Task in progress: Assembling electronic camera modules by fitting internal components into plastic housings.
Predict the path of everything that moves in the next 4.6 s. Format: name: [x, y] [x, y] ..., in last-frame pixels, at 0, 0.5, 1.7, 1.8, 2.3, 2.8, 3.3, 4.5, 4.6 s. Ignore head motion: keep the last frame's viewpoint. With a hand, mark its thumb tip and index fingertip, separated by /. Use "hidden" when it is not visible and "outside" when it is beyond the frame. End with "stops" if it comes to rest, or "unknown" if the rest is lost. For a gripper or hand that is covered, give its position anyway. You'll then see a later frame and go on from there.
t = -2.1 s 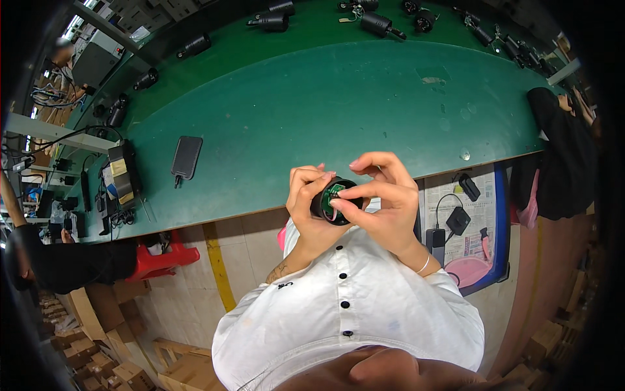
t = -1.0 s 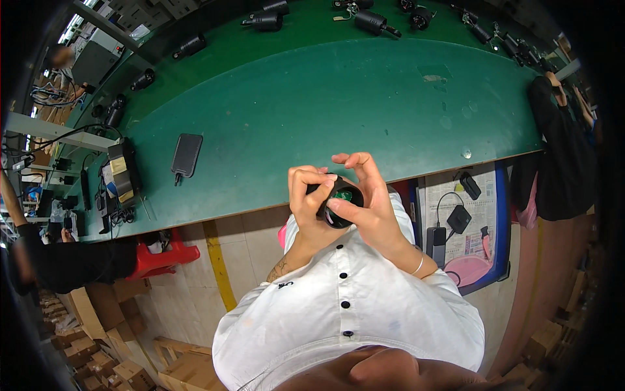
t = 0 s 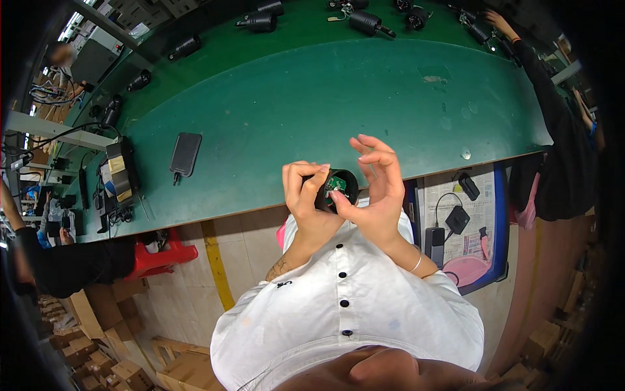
black cylindrical camera housing with circuit board: [337, 190] [315, 110] [303, 15] stops
black cylindrical camera housing with circuit board: [365, 22] [365, 22] [369, 27] [374, 41] [346, 210] [358, 239] [359, 235] [340, 253] [341, 253]
left hand: [343, 187]/[332, 169] [342, 173]/[308, 146] [328, 164]/[315, 147] [330, 162]/[316, 142] [358, 231]/[363, 176] [360, 274]/[382, 215] [363, 266]/[378, 224] [310, 275]/[368, 216] [308, 272]/[369, 203]
right hand: [334, 198]/[359, 156] [349, 119]/[334, 118] [388, 38]/[391, 49] [400, 62]/[394, 68] [392, 167]/[385, 152] [379, 180]/[375, 171] [387, 171]/[395, 176] [385, 212]/[392, 198] [391, 209]/[401, 196]

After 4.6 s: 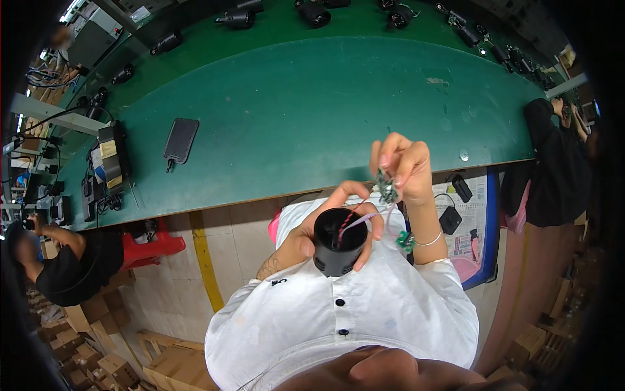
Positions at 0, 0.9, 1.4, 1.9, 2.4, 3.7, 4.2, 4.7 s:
black cylindrical camera housing with circuit board: [340, 239] [355, 205] [358, 200] [358, 191] [361, 195] [372, 223] [384, 189] [380, 196]
left hand: [306, 259]/[367, 191] [375, 214]/[365, 180] [370, 200]/[368, 177] [366, 201]/[366, 173] [364, 209]/[368, 178] [373, 228]/[375, 161] [396, 204]/[381, 121] [390, 202]/[384, 128]
right hand: [388, 198]/[399, 185] [370, 202]/[369, 203] [365, 208]/[362, 208] [363, 199]/[358, 197] [362, 201]/[361, 199] [365, 230]/[359, 201] [376, 200]/[374, 160] [377, 208]/[388, 188]

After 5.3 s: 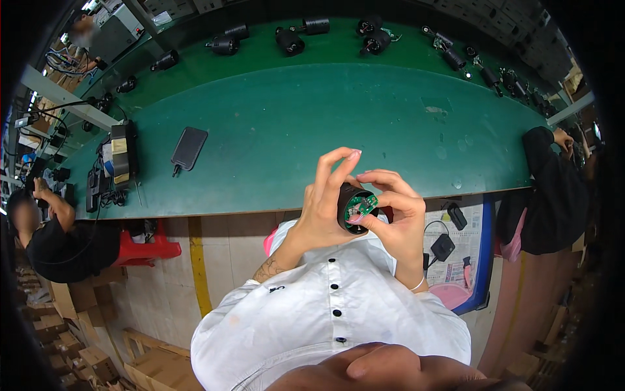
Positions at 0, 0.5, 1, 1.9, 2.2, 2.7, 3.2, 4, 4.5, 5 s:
black cylindrical camera housing with circuit board: [356, 209] [348, 210] [343, 208] [352, 207] [350, 196] [330, 148] [344, 175] [332, 187] [345, 141] [344, 134]
left hand: [367, 213]/[356, 151] [363, 216]/[349, 146] [360, 218]/[334, 143] [364, 208]/[351, 159] [365, 204]/[355, 157] [354, 165]/[336, 125] [363, 181]/[345, 148] [353, 190]/[332, 156] [360, 152]/[345, 108] [364, 151]/[343, 95]
right hand: [356, 219]/[363, 208] [346, 221]/[358, 200] [340, 223]/[360, 196] [360, 213]/[370, 203] [360, 213]/[369, 202] [327, 150]/[330, 138] [330, 178]/[334, 170] [328, 207]/[362, 172] [344, 157]/[352, 121] [345, 151]/[345, 114]

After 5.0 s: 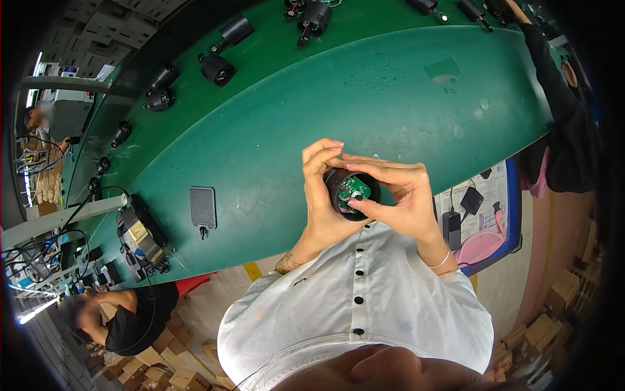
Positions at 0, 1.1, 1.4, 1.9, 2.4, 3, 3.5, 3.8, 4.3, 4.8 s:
black cylindrical camera housing with circuit board: [353, 194] [337, 175] [342, 176] [347, 180] [356, 189] [360, 195] [356, 191] [359, 192] [360, 188] [368, 207]
left hand: [378, 197]/[338, 147] [359, 173]/[318, 138] [363, 172]/[321, 132] [369, 187]/[336, 129] [367, 208]/[356, 135] [364, 216]/[366, 140] [368, 214]/[360, 132] [370, 213]/[359, 128] [370, 209]/[359, 130] [383, 216]/[362, 141]
right hand: [357, 208]/[348, 168] [350, 184]/[342, 154] [349, 189]/[347, 180] [352, 187]/[351, 184] [363, 197]/[360, 193] [368, 201]/[366, 196] [357, 198]/[355, 178] [360, 197]/[345, 169] [361, 198]/[345, 167] [390, 208]/[367, 170]

